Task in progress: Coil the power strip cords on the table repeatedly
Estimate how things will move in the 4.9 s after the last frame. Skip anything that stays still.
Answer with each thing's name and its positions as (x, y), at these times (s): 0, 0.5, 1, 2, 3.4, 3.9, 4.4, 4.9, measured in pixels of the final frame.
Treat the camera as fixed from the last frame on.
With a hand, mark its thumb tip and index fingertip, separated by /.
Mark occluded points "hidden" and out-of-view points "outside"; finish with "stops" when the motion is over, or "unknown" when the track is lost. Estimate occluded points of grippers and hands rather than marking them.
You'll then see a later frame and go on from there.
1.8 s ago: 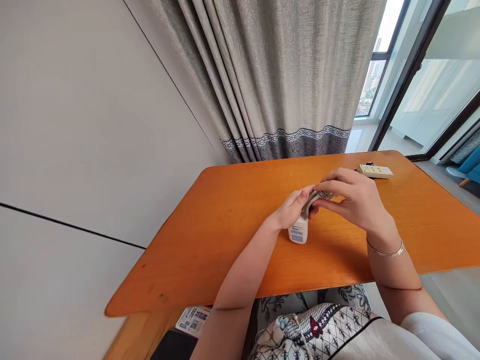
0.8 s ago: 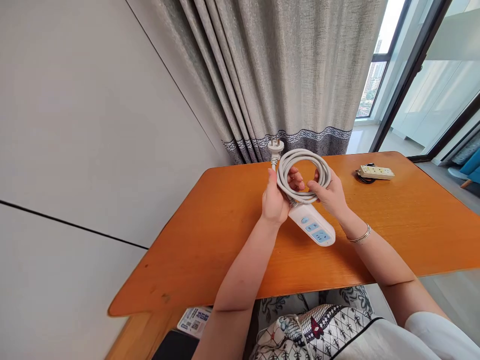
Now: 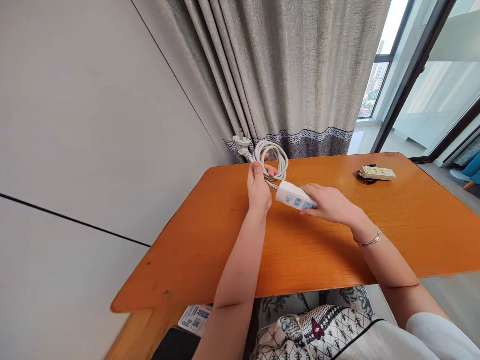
white power strip with blue sockets: (296, 198) (316, 177) (316, 179) (310, 170) (378, 199) (408, 208) (408, 210) (410, 211)
left hand: (253, 153)/(267, 161) (275, 159)/(293, 166) (287, 166)/(302, 170) (297, 187)/(293, 161) (308, 196)/(305, 187) (312, 220)/(308, 207) (313, 220)/(308, 207) (309, 215)/(305, 205)
right hand: (303, 212)/(299, 197) (323, 169)/(329, 147) (323, 172)/(322, 156) (315, 170)/(320, 163) (380, 200)/(389, 196) (409, 207)/(416, 204) (404, 205)/(418, 198) (317, 224)/(316, 206)

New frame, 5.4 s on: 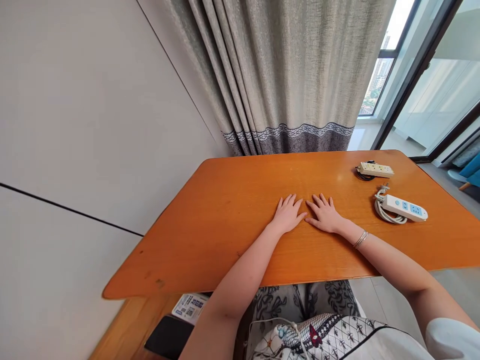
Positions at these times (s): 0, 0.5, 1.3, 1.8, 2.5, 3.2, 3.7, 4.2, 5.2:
white power strip with blue sockets: (405, 208) (405, 208) (405, 208) (400, 206) (342, 219) (345, 225) (369, 213) (379, 208) (413, 199)
left hand: (305, 213)/(302, 199) (306, 213)/(301, 199) (306, 213)/(301, 199) (306, 213)/(301, 200) (317, 231)/(329, 220) (268, 180)/(269, 187) (219, 187)/(217, 189) unknown
right hand: (304, 219)/(306, 202) (305, 219)/(307, 201) (321, 219)/(316, 206) (399, 210)/(399, 196) (336, 215)/(340, 206) (346, 211)/(339, 212) (373, 200)/(369, 197) (382, 211)/(379, 198) (381, 194)/(377, 182)

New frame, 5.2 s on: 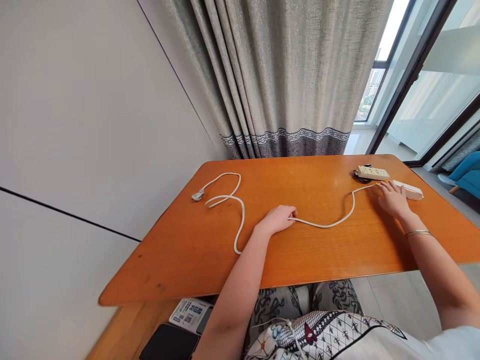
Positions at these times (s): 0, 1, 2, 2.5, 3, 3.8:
cream power strip with black cord: (373, 173) (373, 173) (373, 173) (375, 174) (328, 168) (385, 169)
left hand: (293, 221)/(297, 219) (288, 203)/(287, 200) (269, 200)/(266, 199) (292, 208)/(292, 209) (304, 205)/(307, 200) (229, 178)/(227, 169)
right hand: (379, 197)/(375, 185) (419, 176)/(416, 175) (388, 194)/(382, 191) (363, 178)/(361, 167) (324, 175)/(325, 160) (379, 174)/(378, 163)

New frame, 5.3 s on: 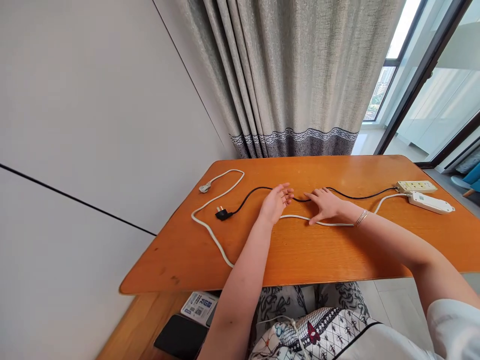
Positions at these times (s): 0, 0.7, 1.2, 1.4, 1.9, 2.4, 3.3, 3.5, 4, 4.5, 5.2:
white power strip with blue sockets: (431, 203) (431, 204) (386, 213) (369, 217) (358, 227) (306, 243) (299, 220) (304, 220) (315, 230) (318, 235) (312, 241)
cream power strip with black cord: (416, 186) (416, 187) (371, 199) (353, 203) (337, 206) (316, 213) (308, 205) (309, 202) (307, 209) (319, 205) (311, 208)
left hand: (284, 187)/(288, 187) (294, 196)/(293, 200) (308, 201)/(305, 190) (317, 213)/(315, 191) (332, 222)/(330, 227) (297, 199)/(289, 210) (276, 177)/(278, 187) (280, 184)/(286, 189) (280, 208)/(292, 204) (303, 206)/(302, 206) (302, 208)/(298, 207)
right hand: (309, 224)/(304, 194) (317, 192)/(313, 189) (292, 135)/(296, 121) (269, 109)/(277, 96) (299, 49)/(305, 62) (376, 125)/(382, 122) (349, 205)/(346, 206) (342, 216)/(348, 220) (280, 176)/(289, 189) (294, 169)/(299, 171) (308, 196)/(308, 194)

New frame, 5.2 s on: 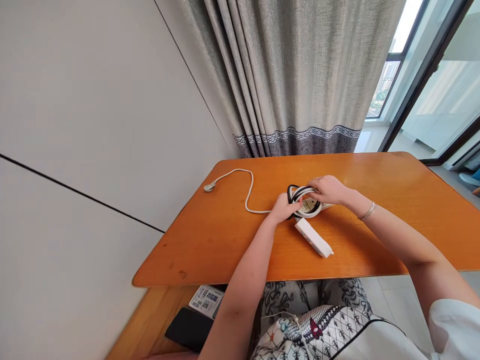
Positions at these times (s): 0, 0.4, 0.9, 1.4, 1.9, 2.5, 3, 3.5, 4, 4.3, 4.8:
white power strip with blue sockets: (313, 238) (301, 236) (300, 238) (303, 234) (305, 231) (313, 238) (316, 233) (320, 230) (331, 217) (333, 223) (332, 230)
cream power strip with black cord: (312, 205) (318, 205) (325, 204) (325, 205) (326, 205) (321, 214) (318, 215) (322, 211) (336, 201) (333, 205) (335, 208)
left hand: (303, 205)/(299, 204) (303, 199)/(295, 190) (310, 203)/(307, 209) (310, 202)/(307, 201) (313, 207)/(304, 187) (303, 215)/(306, 184) (290, 208)/(302, 185) (292, 186)/(295, 187) (260, 200)/(252, 195) (260, 202)/(260, 198) (281, 194)/(289, 192)
right hand: (308, 194)/(309, 192) (306, 190)/(315, 198) (303, 189)/(309, 196) (311, 187)/(303, 182) (314, 186)/(310, 188) (309, 181)/(314, 184) (302, 182)/(306, 184) (300, 183)/(303, 183) (319, 174)/(320, 171) (311, 187)/(311, 180) (304, 183)/(305, 172)

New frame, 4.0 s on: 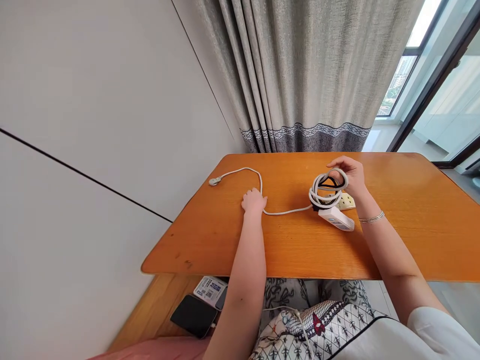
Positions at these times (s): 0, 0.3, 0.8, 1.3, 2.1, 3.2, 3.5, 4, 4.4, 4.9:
white power strip with blue sockets: (337, 218) (338, 224) (336, 231) (344, 236) (339, 201) (328, 205) (325, 206) (332, 208) (332, 210) (337, 211)
cream power strip with black cord: (343, 202) (339, 206) (341, 208) (343, 209) (328, 199) (307, 211) (308, 220) (299, 222) (298, 225) (316, 238)
left hand: (265, 197)/(257, 191) (265, 198)/(265, 194) (286, 191)/(295, 190) (271, 186)/(271, 179) (303, 196)/(310, 187) (315, 211)/(316, 200) (311, 210)/(318, 200) (304, 209)/(315, 204) (303, 203)/(316, 204) (307, 213)/(322, 215)
right hand: (326, 173)/(327, 170) (318, 186)/(317, 179) (311, 182)/(312, 170) (315, 179)/(312, 192) (374, 142)/(345, 150) unknown

